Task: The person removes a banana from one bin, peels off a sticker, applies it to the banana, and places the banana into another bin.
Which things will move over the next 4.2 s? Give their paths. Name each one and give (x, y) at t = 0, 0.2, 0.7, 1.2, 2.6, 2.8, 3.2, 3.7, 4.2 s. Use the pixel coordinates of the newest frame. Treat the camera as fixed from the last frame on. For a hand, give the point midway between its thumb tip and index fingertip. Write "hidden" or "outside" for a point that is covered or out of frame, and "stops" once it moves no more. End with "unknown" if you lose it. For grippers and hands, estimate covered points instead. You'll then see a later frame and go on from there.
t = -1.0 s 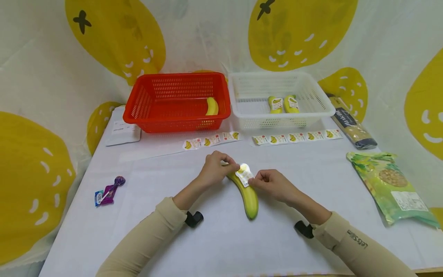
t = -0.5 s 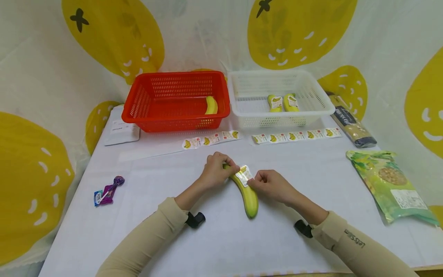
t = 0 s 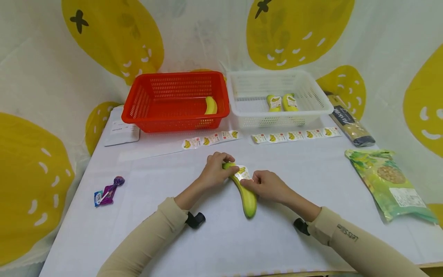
yellow banana with green tips: (246, 192) (246, 191) (246, 194) (245, 180) (232, 176) (231, 176) (230, 176) (238, 153) hidden
white banana label sticker: (243, 174) (243, 175) (243, 176) (244, 165) (234, 166) (233, 167) (232, 167) (241, 146) hidden
left hand: (241, 166) (240, 165) (233, 160) (237, 164) (231, 164) (230, 165) (229, 164) (235, 140) unknown
right hand: (254, 187) (254, 187) (251, 186) (250, 178) (347, 104) (339, 106) (336, 108) (335, 107) unknown

